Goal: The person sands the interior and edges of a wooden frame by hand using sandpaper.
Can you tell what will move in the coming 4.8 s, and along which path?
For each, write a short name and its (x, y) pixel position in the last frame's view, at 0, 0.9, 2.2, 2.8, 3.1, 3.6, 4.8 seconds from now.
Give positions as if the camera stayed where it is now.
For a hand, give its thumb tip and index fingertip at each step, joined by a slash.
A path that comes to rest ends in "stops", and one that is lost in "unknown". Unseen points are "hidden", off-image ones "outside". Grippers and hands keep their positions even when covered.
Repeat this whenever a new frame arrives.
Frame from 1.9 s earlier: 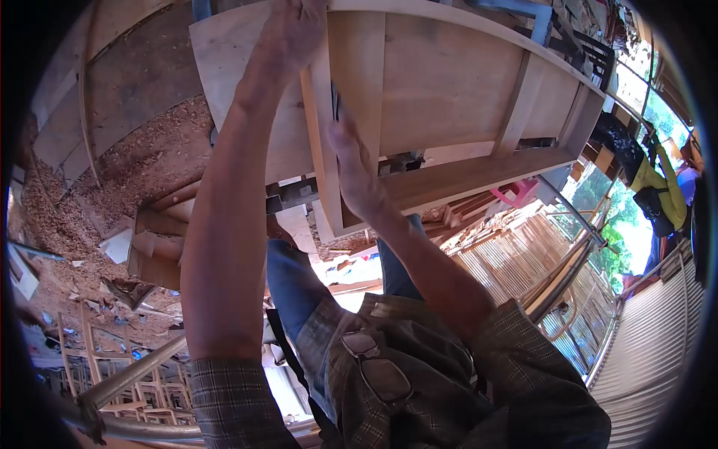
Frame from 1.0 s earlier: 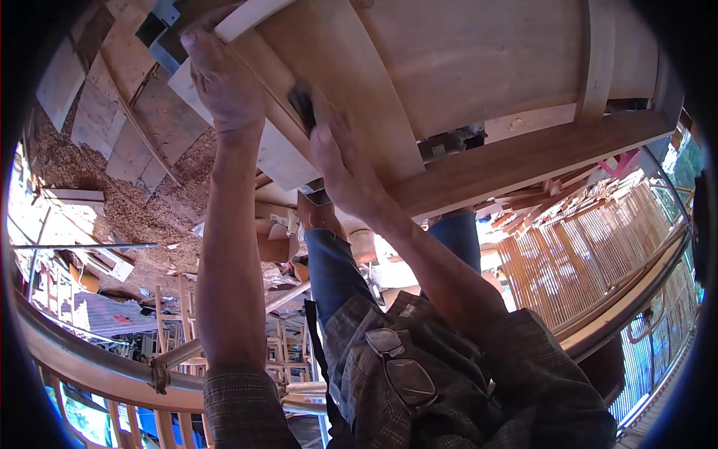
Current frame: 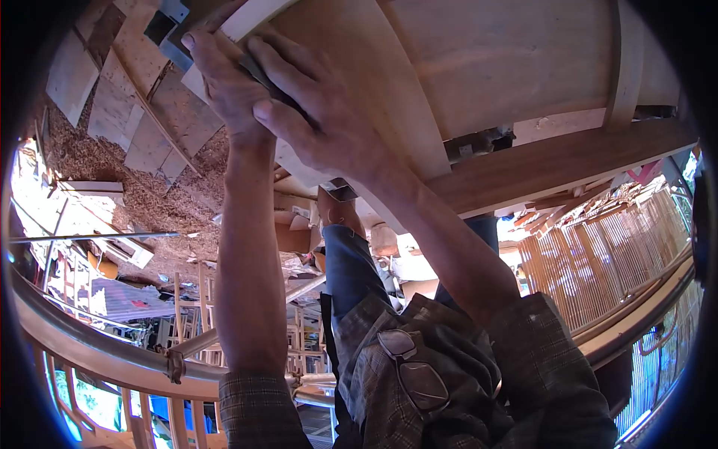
dark grey sandpaper piece: (267, 81) (258, 85) (363, 168) (253, 75) (330, 131) (253, 72) (363, 164)
wooden frame with curved side: (494, 73) (491, 76) (498, 60) (494, 74) (494, 85) (508, 76) (508, 79)
left hand: (209, 33)/(227, 15) (209, 49)/(224, 28) (186, 36)/(206, 11) (209, 34)/(232, 25) (210, 47)/(217, 22) (238, 49)/(221, 30) (204, 48)/(203, 31)
right hand: (255, 114)/(263, 47) (270, 121)/(259, 65) (353, 210)/(367, 151) (259, 149)/(282, 60) (316, 199)/(338, 123) (242, 141)/(272, 48) (381, 190)/(370, 153)

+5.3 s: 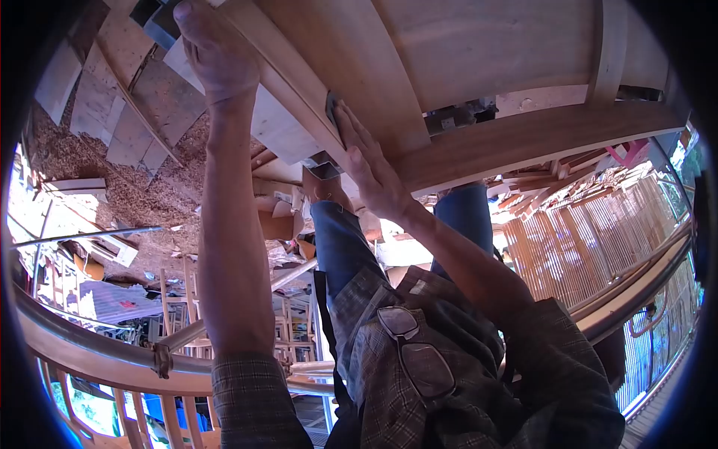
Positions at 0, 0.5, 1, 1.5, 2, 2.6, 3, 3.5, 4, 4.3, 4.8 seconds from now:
dark grey sandpaper piece: (333, 114) (324, 111) (232, 22) (246, 54) (223, 27) (240, 40) (224, 9) (230, 19) (239, 46) (312, 112) (339, 141)
wooden frame with curved side: (494, 45) (476, 36) (479, 46) (455, 10) (545, 25) (506, 7) (482, 7) (458, 13) (467, 17) (481, 34) (487, 53)
left hand: (208, 2)/outside outside (191, 13)/outside (147, 32)/outside (185, 9)/outside (162, 16)/outside (164, 19)/outside (160, 17)/outside (155, 22)/outside (160, 21)/outside (182, 11)/outside
right hand: (348, 146)/(336, 107) (323, 142)/(328, 97) (222, 52)/(236, 17) (242, 78)/(247, 28) (236, 53)/(236, 14) (241, 59)/(242, 17) (237, 36)/(242, 7) (232, 32)/(239, 6) (238, 61)/(242, 25) (315, 147)/(313, 98) (321, 194)/(344, 127)

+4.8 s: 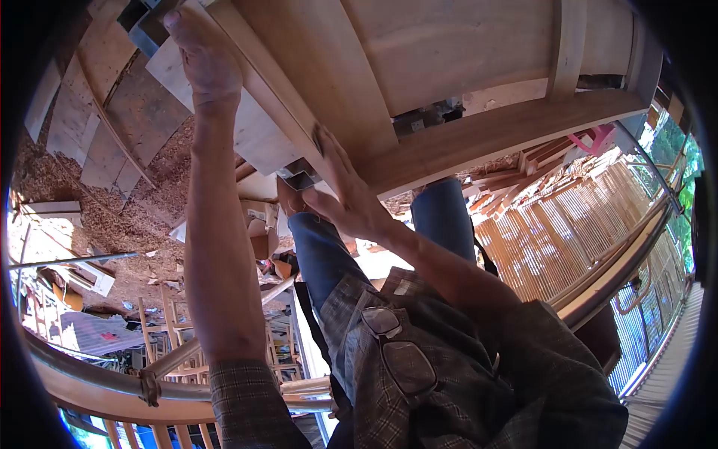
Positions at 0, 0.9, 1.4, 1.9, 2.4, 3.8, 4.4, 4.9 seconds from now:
dark grey sandpaper piece: (319, 141) (295, 110) (271, 79) (313, 120) (340, 154) (335, 127) (340, 68) (335, 111)
wooden frame with curved side: (454, 51) (458, 64) (456, 52) (444, 74) (422, 89) (446, 65) (441, 62) (445, 48)
left hand: (183, 7)/outside (173, 25)/outside (170, 19)/outside (198, 21)/(215, 22) (197, 21)/(214, 15) (249, 62)/(210, 56) (253, 76)/(220, 59) (257, 35)/(222, 37)
right hand: (304, 193)/(322, 129) (278, 166)/(308, 107) (257, 123)/(289, 90) (299, 161)/(315, 126) (326, 159)/(337, 157) (362, 146)/(349, 138) (347, 82)/(329, 59) (363, 139)/(350, 136)

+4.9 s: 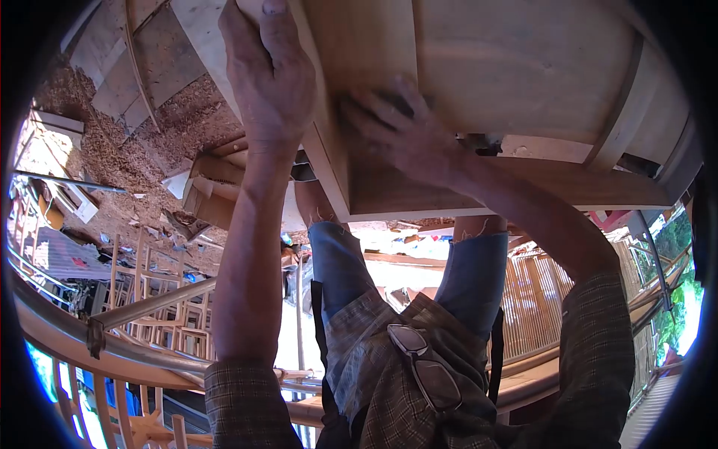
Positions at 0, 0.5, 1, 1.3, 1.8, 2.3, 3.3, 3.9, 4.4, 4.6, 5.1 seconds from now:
dark grey sandpaper piece: (365, 108) (369, 89) (496, 37) (418, 10) (415, 94) (405, 118) (518, 165) (603, 200) (617, 168) (479, 128) (426, 8)
wooden frame with curved side: (505, 79) (517, 67) (539, 77) (530, 78) (530, 78) (530, 78) (532, 92) (554, 101) (542, 95) (554, 88) (572, 100)
left hand: outside outside outside (235, 30)/(223, 5) (247, 207)/(254, 182) (280, 229)/(283, 212) (333, 76)/(295, 88) (319, 79)/(287, 87) (322, 80)/(280, 73) (317, 81)/(276, 72) (320, 78)/(272, 65)
right hand: (385, 149)/(372, 141) (405, 110)/(377, 100) (497, 57)/(517, 46) (433, 39)/(444, 55) (452, 77)/(471, 83) (450, 133)/(453, 131) (521, 167)/(525, 172) (629, 204)/(623, 210) (632, 199)/(627, 201) (536, 105)/(528, 118) (506, 45)/(493, 64)

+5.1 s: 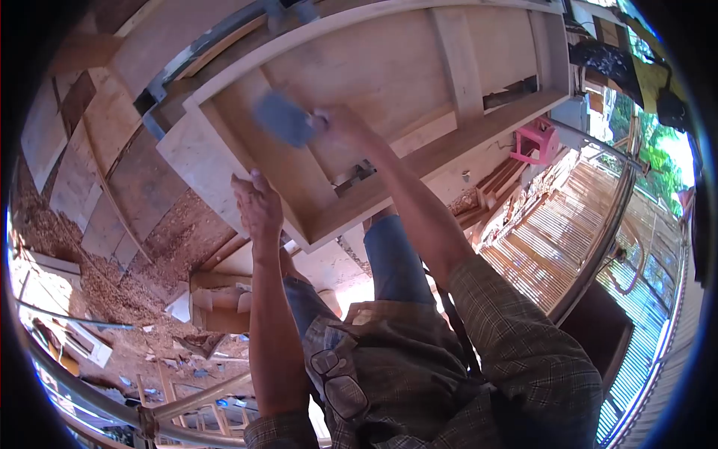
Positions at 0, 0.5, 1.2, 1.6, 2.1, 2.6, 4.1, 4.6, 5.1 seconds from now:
dark grey sandpaper piece: (284, 118) (450, 67) (440, 48) (523, 101) (431, 163) (403, 188) (375, 194) (452, 182) (469, 195)
wooden frame with curved side: (393, 101) (392, 88) (412, 79) (415, 94) (433, 95) (433, 95) (433, 95) (410, 118) (406, 89)
left hand: (257, 170)/(232, 174) (242, 132)/(206, 135) (246, 135)/(215, 141) (242, 134)/(211, 143) (241, 193)/(228, 183) (252, 384)/(236, 364) (304, 252)/(288, 224) (387, 218)/(382, 198) (397, 164)/(388, 166)
right hand: (321, 112)/(324, 123) (456, 73)/(456, 77) (449, 65)/(441, 73) (518, 112)/(515, 119) (456, 186)/(457, 184) (419, 204)/(421, 202) (405, 213)/(404, 212) (461, 208)/(450, 210) (477, 215)/(467, 218)

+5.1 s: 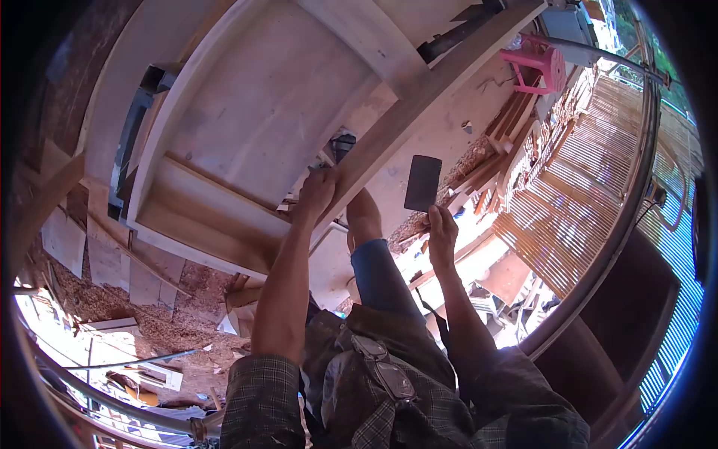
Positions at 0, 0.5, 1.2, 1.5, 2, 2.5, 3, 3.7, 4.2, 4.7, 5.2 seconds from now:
dark grey sandpaper piece: (423, 183) (412, 172) (431, 169) hidden hidden hidden (449, 157) (438, 80) (403, 115) (264, 241) (283, 289)
wooden frame with curved side: (297, 95) (314, 82) (330, 59) (326, 62) (328, 79) (322, 93) (312, 100) (323, 102) (279, 109) (290, 114) (290, 114)
left hand: (331, 173)/(330, 174) (314, 196)/(314, 196) (335, 206)/(328, 190) (337, 217)/(333, 192) (328, 238)/(327, 211) (339, 233)/(325, 208) (228, 260)/(195, 258) (230, 269)/(224, 279) (235, 306)/(219, 298) (296, 400)/(285, 389) (312, 429)/(308, 411)
right hand: (436, 206)/(427, 211) (425, 194)/(418, 199) (428, 192)/(418, 196) (389, 153)/(377, 148) (376, 164)/(366, 159) (374, 169)/(367, 164) (452, 172)/(447, 171) (459, 100)/(452, 99) (427, 130)/(424, 129) (292, 245)/(291, 233) (305, 292)/(308, 284)

